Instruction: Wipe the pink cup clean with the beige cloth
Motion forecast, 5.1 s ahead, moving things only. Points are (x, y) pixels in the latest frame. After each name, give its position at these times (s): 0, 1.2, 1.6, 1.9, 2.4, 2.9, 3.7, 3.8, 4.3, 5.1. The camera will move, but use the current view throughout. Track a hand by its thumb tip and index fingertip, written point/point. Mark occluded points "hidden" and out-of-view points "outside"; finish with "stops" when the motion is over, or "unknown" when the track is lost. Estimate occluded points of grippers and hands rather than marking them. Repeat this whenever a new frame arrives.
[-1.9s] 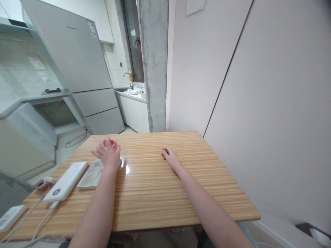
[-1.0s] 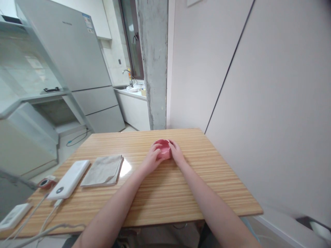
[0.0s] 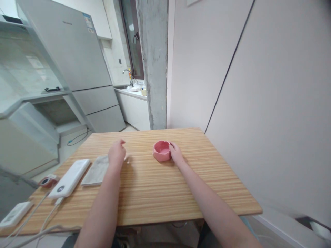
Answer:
pink cup: (162, 151) (162, 151) (162, 151) (162, 151) (161, 148) (151, 142) stops
beige cloth: (100, 170) (149, 173) (169, 144) (166, 143) (165, 149) (159, 149) stops
left hand: (122, 148)/(125, 144) (148, 161)/(150, 159) (150, 144)/(150, 148) (153, 148)/(154, 149) (157, 148)/(158, 144) (154, 145)/(150, 141) (157, 148)/(148, 139) (154, 148)/(147, 139) (158, 149)/(147, 138) (154, 150)/(147, 137)
right hand: (169, 144)/(166, 142) (166, 144)/(164, 139) (175, 142)/(172, 140) (166, 151)/(163, 151) (161, 157)/(161, 154) (158, 158)/(152, 149) (157, 158)/(153, 153) stops

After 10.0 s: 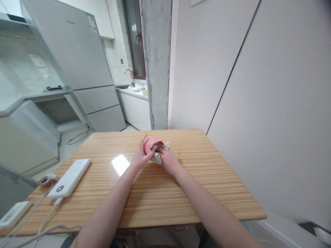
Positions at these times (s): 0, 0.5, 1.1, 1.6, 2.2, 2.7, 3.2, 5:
pink cup: (153, 145) (152, 144) (152, 144) (152, 148) (148, 145) (156, 152) stops
beige cloth: (159, 154) (159, 153) (158, 154) (175, 144) (158, 149) (166, 150) (163, 151) (166, 149)
left hand: (154, 149)/(146, 135) (154, 148)/(146, 137) (154, 147)/(147, 136) (149, 145)/(147, 139) (146, 142)/(144, 138) (153, 145)/(156, 143) (151, 143)/(157, 143) (149, 141)/(159, 143)
right hand: (157, 157)/(154, 155) (157, 156)/(154, 154) (157, 157)/(153, 155) (170, 150)/(169, 140) (161, 157)/(153, 150) (162, 154)/(159, 153) (159, 156)/(157, 155) (163, 154)/(162, 155)

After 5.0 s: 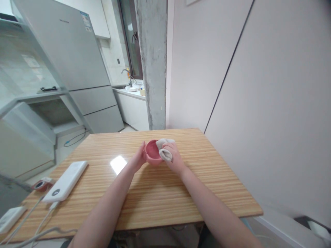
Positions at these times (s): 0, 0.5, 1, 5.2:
pink cup: (154, 152) (153, 148) (153, 144) (157, 147)
right hand: (162, 153)/(161, 154) (158, 155)/(155, 153) (157, 157)/(153, 150) (165, 145)/(159, 153)

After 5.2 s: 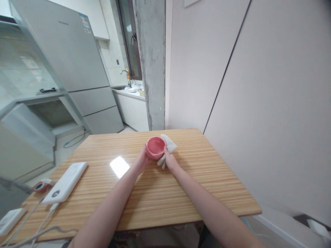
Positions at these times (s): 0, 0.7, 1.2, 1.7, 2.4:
left hand: (147, 143)/(156, 144) (153, 147)/(157, 148) stops

